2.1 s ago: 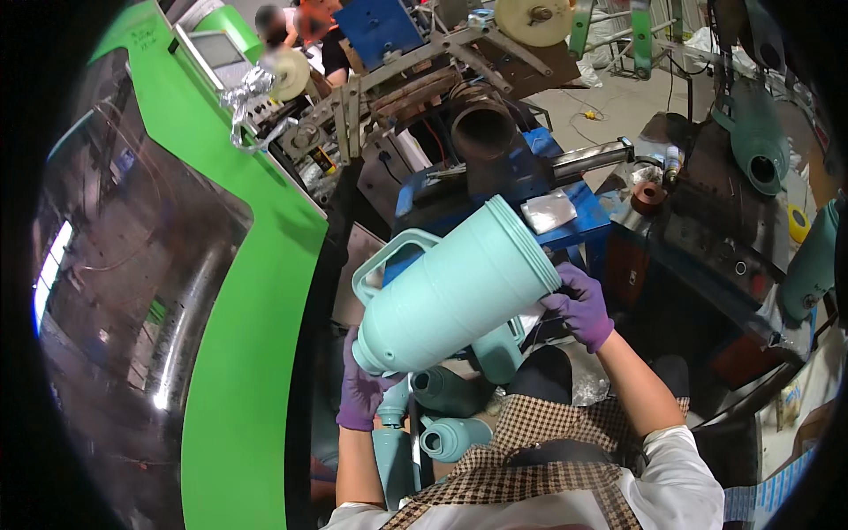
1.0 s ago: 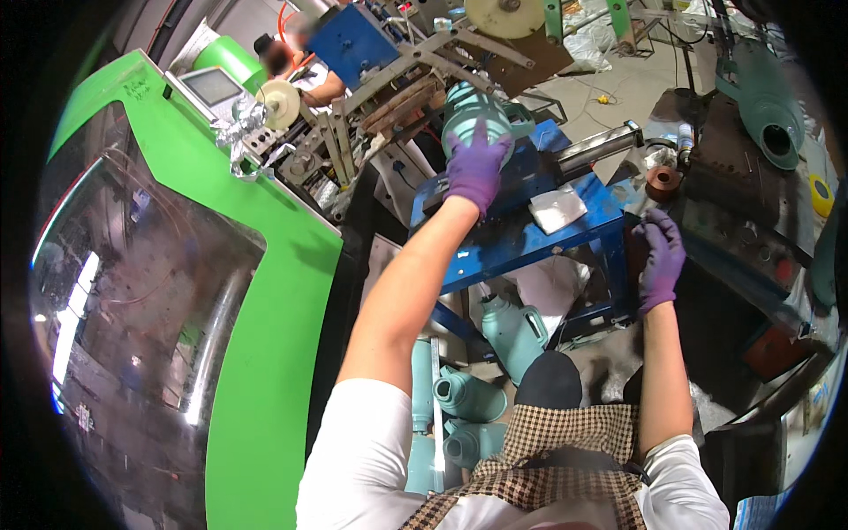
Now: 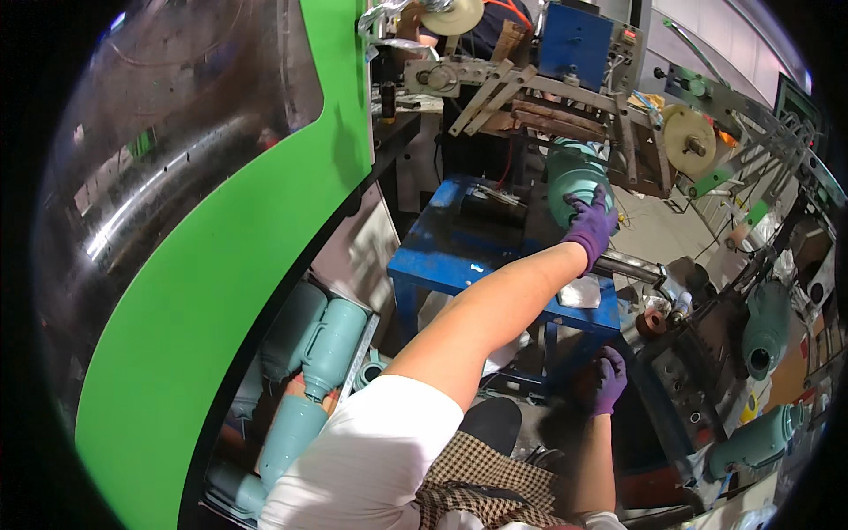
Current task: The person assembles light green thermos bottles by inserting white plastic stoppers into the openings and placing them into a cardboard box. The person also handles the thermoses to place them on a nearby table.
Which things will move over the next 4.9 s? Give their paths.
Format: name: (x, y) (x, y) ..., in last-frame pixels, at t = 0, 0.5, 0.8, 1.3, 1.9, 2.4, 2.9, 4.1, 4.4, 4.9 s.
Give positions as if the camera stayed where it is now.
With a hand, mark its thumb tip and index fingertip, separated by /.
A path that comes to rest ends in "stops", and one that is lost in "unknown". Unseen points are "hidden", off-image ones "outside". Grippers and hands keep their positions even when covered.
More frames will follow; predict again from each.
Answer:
light green thermos shell: (579, 180) (578, 181) (581, 181) hidden hidden (552, 174) stops
left hand: (603, 226)/(612, 205) (604, 232)/(616, 215) (605, 232)/(613, 221) (594, 223)/(602, 202) (525, 376)/(536, 368) (434, 432)/(432, 427) (429, 427)/(431, 422) (513, 416)/(519, 408) (510, 399)/(514, 389) (396, 120)/(403, 132)
right hand: (602, 361)/(604, 350) (566, 381)/(563, 372) (563, 380)/(559, 372) (655, 430)/(660, 421) (636, 416)/(635, 403) (601, 420)/(600, 410) (604, 418)/(601, 410) (564, 410)/(560, 401) (548, 409)/(544, 399) (517, 415)/(510, 409)

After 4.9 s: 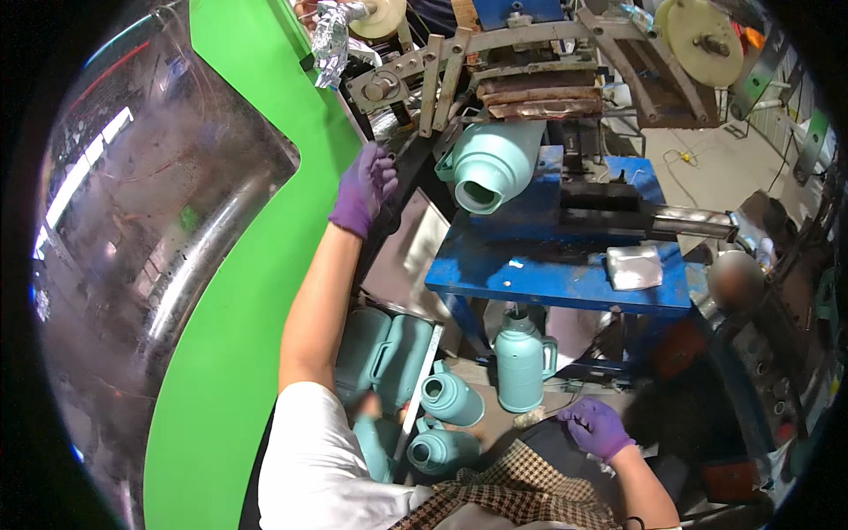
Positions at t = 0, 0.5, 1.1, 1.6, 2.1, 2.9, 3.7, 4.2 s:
left hand: (370, 145)/(386, 152) (433, 124)/(429, 119) (430, 95)/(424, 85) (438, 100)/(426, 87) (437, 99)/(434, 86) (416, 100)/(418, 98) (427, 100)/(423, 88) (582, 244)/(585, 193)
right hand: (571, 424)/(563, 417) (576, 426)/(568, 417) (572, 426)/(565, 416) (574, 427)/(567, 417) (578, 428)/(570, 416) (563, 429)/(558, 417) (573, 428)/(566, 416) (601, 437)/(602, 423)

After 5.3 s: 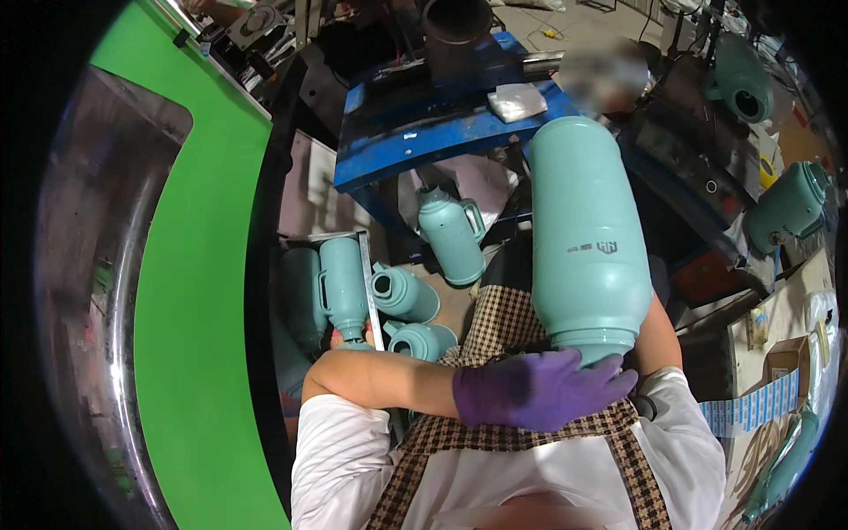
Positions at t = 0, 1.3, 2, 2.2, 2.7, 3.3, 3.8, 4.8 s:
light green thermos shell: (588, 238) (461, 10) (460, 11) (457, 12) hidden hidden (457, 19) hidden
left hand: (582, 392)/(621, 374) (476, 51)/(486, 46) (490, 55)/(493, 54) (490, 58)/(493, 56) (504, 64)/(505, 49) (479, 55)/(488, 38) (486, 57)/(492, 54) (325, 395)/(338, 395)
right hand: (626, 187)/(589, 176) (530, 238)/(524, 232) (526, 256)/(520, 250) (527, 257)/(520, 252) (525, 330)/(514, 323) (492, 369)/(486, 366) (504, 343)/(490, 341) (519, 316)/(501, 314)

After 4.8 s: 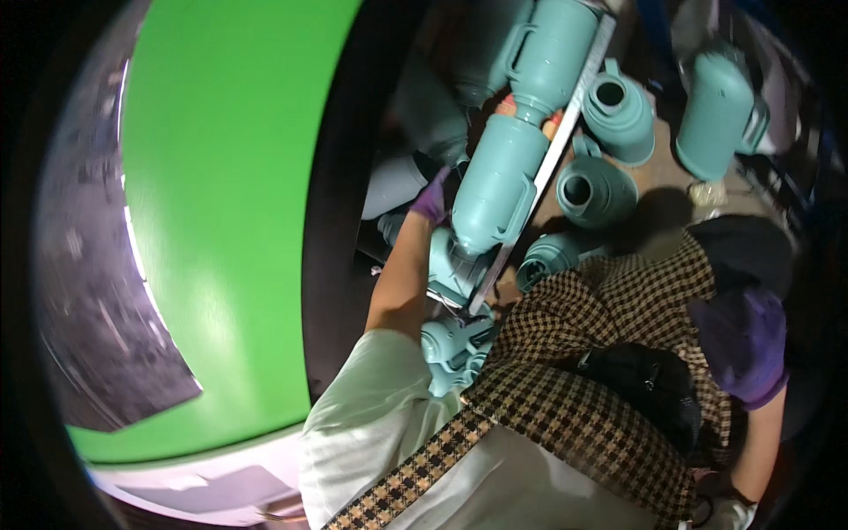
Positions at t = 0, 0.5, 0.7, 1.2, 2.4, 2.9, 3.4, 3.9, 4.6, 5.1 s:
light green thermos shell: (431, 113) (406, 104) (473, 167) (668, 188) (792, 221) (794, 262) (801, 265) (808, 268) stops
light green thermos shell: (394, 185) (394, 185) (394, 185) (394, 185) (451, 171) (576, 54) (790, 248) (705, 325) (798, 341) (779, 335)
yellow-handled knife: hidden hidden hidden hidden hidden hidden hidden hidden outside (564, 516)
left hand: (449, 171)/(465, 177) (398, 178)/(411, 169) (432, 271)/(433, 257) (594, 272)/(593, 272) (446, 223)/(447, 218) (411, 131)/(409, 102) (636, 207)/(611, 135) (696, 344)/(757, 265) (755, 373)/(783, 345) (735, 346)/(792, 344)
right hand: (711, 341)/(703, 318) (704, 346)/(699, 310) (693, 312)/(720, 222) (640, 272)/(634, 205) unknown

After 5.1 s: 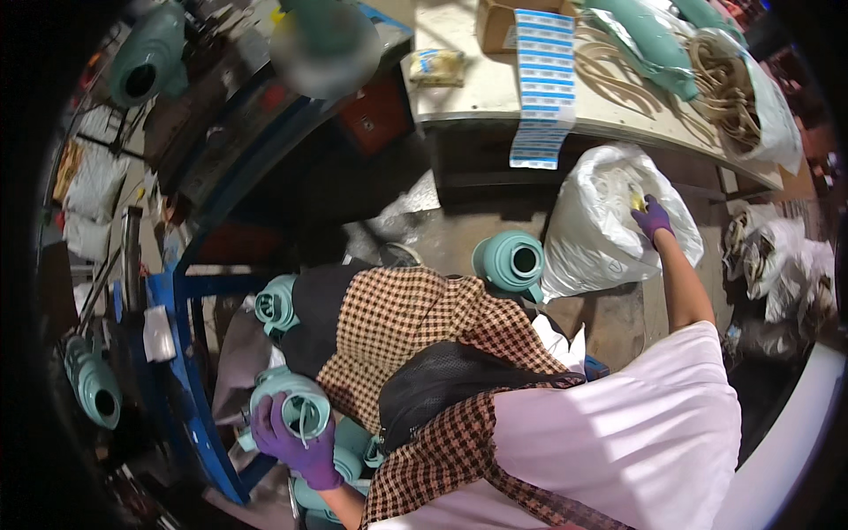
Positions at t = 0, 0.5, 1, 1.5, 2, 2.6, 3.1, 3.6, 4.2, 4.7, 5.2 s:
light green thermos shell: (289, 404) (251, 431) (248, 452) (245, 460) (247, 460) (245, 440) (251, 436) (227, 431) (228, 417) (236, 415) (214, 445)
yellow-handled knife: (637, 201) (549, 257) (259, 404) (254, 418) hidden hidden (262, 369) (320, 233) (661, 197) (652, 196) (643, 195)
left hand: (326, 407)/(280, 392) (312, 395)/(263, 401) (317, 395)/(265, 375) (291, 386)/(245, 374) (297, 385)/(253, 368) (300, 363)/(276, 350) (300, 383)/(259, 367) (257, 415)/(219, 420) (240, 466)/(195, 474) (283, 463)/(220, 467) (287, 462)/(231, 471)
right hand: (635, 210)/(647, 195) (612, 168)/(600, 149) (304, 331)/(276, 337) (290, 354)/(265, 347) (263, 348)/(254, 345) (308, 364)/(298, 353) (295, 346)/(283, 338) (352, 224)/(326, 209) (640, 215)/(648, 201) (641, 200)/(641, 190) (649, 148)/(648, 135)

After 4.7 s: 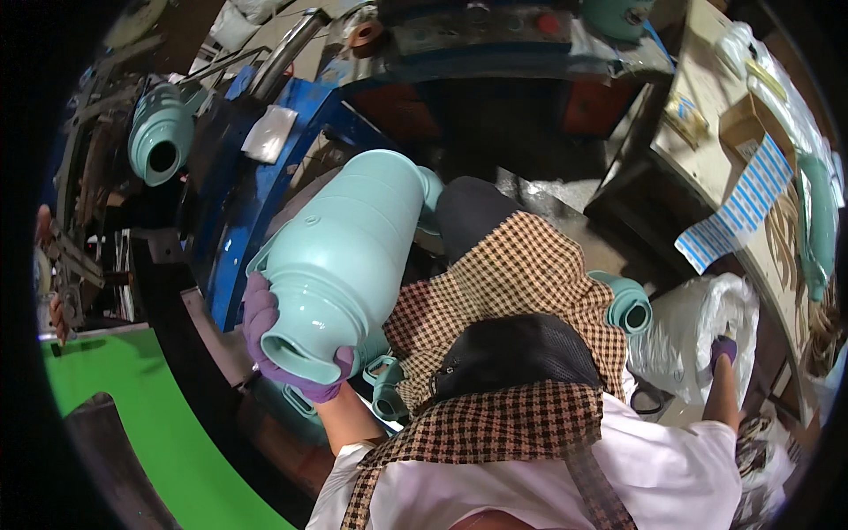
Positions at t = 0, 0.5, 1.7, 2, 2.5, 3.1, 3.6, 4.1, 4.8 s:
light green thermos shell: (162, 132) (162, 132) (162, 132) (162, 132) (162, 132) (283, 91) (455, 71) (455, 116) (591, 177)
light green thermos shell: (344, 262) (317, 270) (286, 314) (313, 303) (246, 320) (156, 284) (140, 117) (152, 108) (153, 151)
left hand: (349, 346)/(261, 301) (354, 348)/(270, 314) (388, 247)/(356, 219) (444, 251)/(420, 229) (276, 457)/(263, 406) (212, 371)/(163, 368) (188, 135)/(147, 110) (191, 132)/(201, 89) (276, 234)/(258, 196)
right hand: (715, 340)/(720, 333) (758, 309)/(763, 299) (417, 253)/(377, 246) (474, 229)/(437, 206) (279, 153)/(275, 151) (454, 96)/(446, 72) (594, 137)/(598, 119) (608, 150)/(599, 130) (749, 136)/(730, 117)

